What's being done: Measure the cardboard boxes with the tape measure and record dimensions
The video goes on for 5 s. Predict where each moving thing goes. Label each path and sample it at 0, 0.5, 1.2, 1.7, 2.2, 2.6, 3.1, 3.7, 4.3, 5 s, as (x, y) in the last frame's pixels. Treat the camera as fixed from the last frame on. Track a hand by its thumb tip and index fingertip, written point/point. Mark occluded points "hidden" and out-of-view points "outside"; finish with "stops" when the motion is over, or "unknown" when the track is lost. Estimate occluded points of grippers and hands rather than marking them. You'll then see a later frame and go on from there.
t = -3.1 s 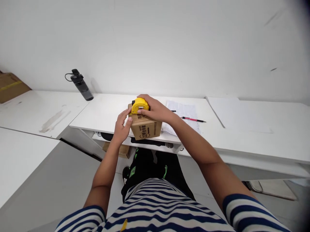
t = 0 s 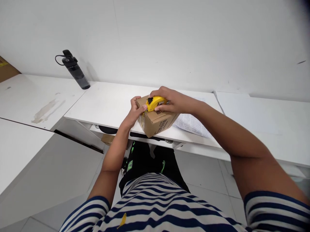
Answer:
small cardboard box with yellow tape: (158, 118) (159, 118) (158, 114) (157, 114) (157, 114) (157, 114) (157, 114) (159, 112) (162, 116) (163, 123)
yellow tape measure: (156, 103) (158, 102) (172, 96) (178, 93) (178, 92) (178, 90) (190, 87) (182, 90) (171, 95) (153, 102)
left hand: (146, 105)/(139, 98) (146, 108)/(140, 98) (145, 107)/(139, 98) (145, 107)/(139, 98) (145, 107)/(139, 98) (145, 107)/(139, 98) (146, 107)/(139, 99) (147, 103)/(140, 96) (145, 100)/(141, 97) (142, 98)/(145, 99)
right hand: (156, 110)/(147, 100) (158, 108)/(147, 101) (172, 103)/(163, 94) (176, 101)/(170, 92) (177, 99)/(172, 90) (176, 98)/(171, 88) (185, 94)/(183, 86) (178, 99)/(175, 85) (167, 101)/(163, 85) (153, 107)/(146, 92)

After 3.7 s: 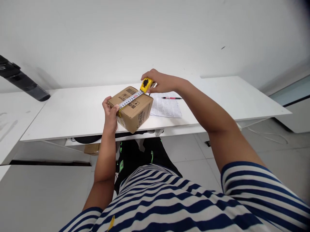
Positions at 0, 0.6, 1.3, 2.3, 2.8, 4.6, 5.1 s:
small cardboard box with yellow tape: (132, 110) (135, 112) (137, 119) (144, 118) (144, 118) (144, 118) (146, 114)
yellow tape measure: (147, 84) (138, 92) (122, 101) (132, 96) (134, 97) (141, 98) (146, 93)
left hand: (117, 104)/(110, 98) (115, 101)/(111, 99) (111, 100)/(116, 99) (123, 105)/(118, 106) (125, 104)/(120, 106) (126, 105)/(124, 98) (137, 99)/(133, 91)
right hand: (145, 93)/(140, 81) (135, 98)/(128, 83) (123, 106)/(113, 93) (131, 100)/(123, 92) (134, 102)/(126, 92) (140, 103)/(133, 93) (144, 98)/(139, 88)

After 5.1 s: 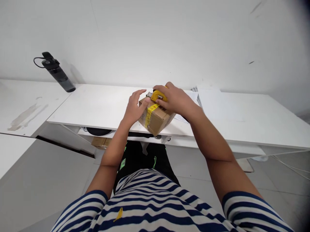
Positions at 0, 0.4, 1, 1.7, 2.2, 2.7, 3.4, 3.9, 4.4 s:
small cardboard box with yellow tape: (155, 116) (156, 116) (156, 116) (156, 114) (157, 112) (157, 111) (159, 112) stops
yellow tape measure: (159, 97) (160, 97) (160, 95) (170, 101) (177, 105) (182, 107) (187, 113) (184, 123) (181, 122)
right hand: (157, 101)/(153, 91) (158, 101)/(154, 90) (157, 99)/(154, 90) (167, 105)/(164, 96) (173, 108)/(171, 99) (178, 111)/(175, 101) (183, 116)/(179, 105) (179, 127)/(178, 118) (176, 126)/(177, 116)

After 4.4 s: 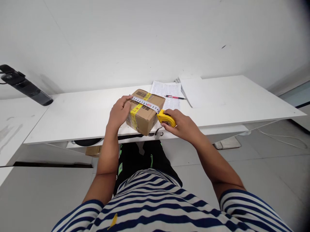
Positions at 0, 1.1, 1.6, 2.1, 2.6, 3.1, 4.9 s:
small cardboard box with yellow tape: (145, 112) (145, 113) (143, 114) (142, 116) (142, 115) (132, 120) (131, 126)
yellow tape measure: (167, 119) (169, 113) (162, 107) (147, 100) (155, 98) (151, 101) (116, 108)
left hand: (128, 103)/(133, 97) (128, 103)/(134, 97) (128, 103)/(134, 98) (129, 104)/(134, 98) (125, 107)/(123, 92) (109, 119)/(111, 109) unknown
right hand: (163, 125)/(162, 114) (165, 114)/(166, 105) (158, 109)/(158, 100) (145, 103)/(142, 93) (150, 102)/(151, 88) (148, 106)/(146, 86) (113, 111)/(106, 101)

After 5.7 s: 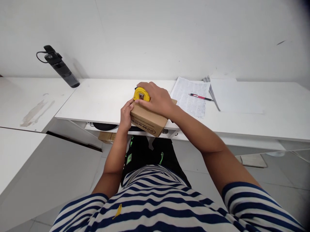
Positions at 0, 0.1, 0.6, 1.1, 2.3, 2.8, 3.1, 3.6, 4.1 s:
yellow tape measure: (141, 95) (141, 96) (147, 99) (144, 95) (143, 94) (146, 96) (148, 95) (160, 102) (162, 110)
left hand: (131, 104)/(135, 99) (131, 104)/(135, 99) (132, 102)/(138, 99) (131, 101)/(134, 95) (133, 101)/(137, 100) (134, 103)/(142, 98) (134, 103)/(141, 98) (138, 103)/(147, 99) (146, 101)/(151, 103)
right hand: (137, 100)/(136, 88) (138, 100)/(136, 89) (143, 103)/(142, 93) (140, 100)/(138, 90) (139, 97)/(136, 87) (143, 98)/(141, 91) (145, 98)/(143, 90) (155, 102)/(154, 97) (158, 109)/(156, 102)

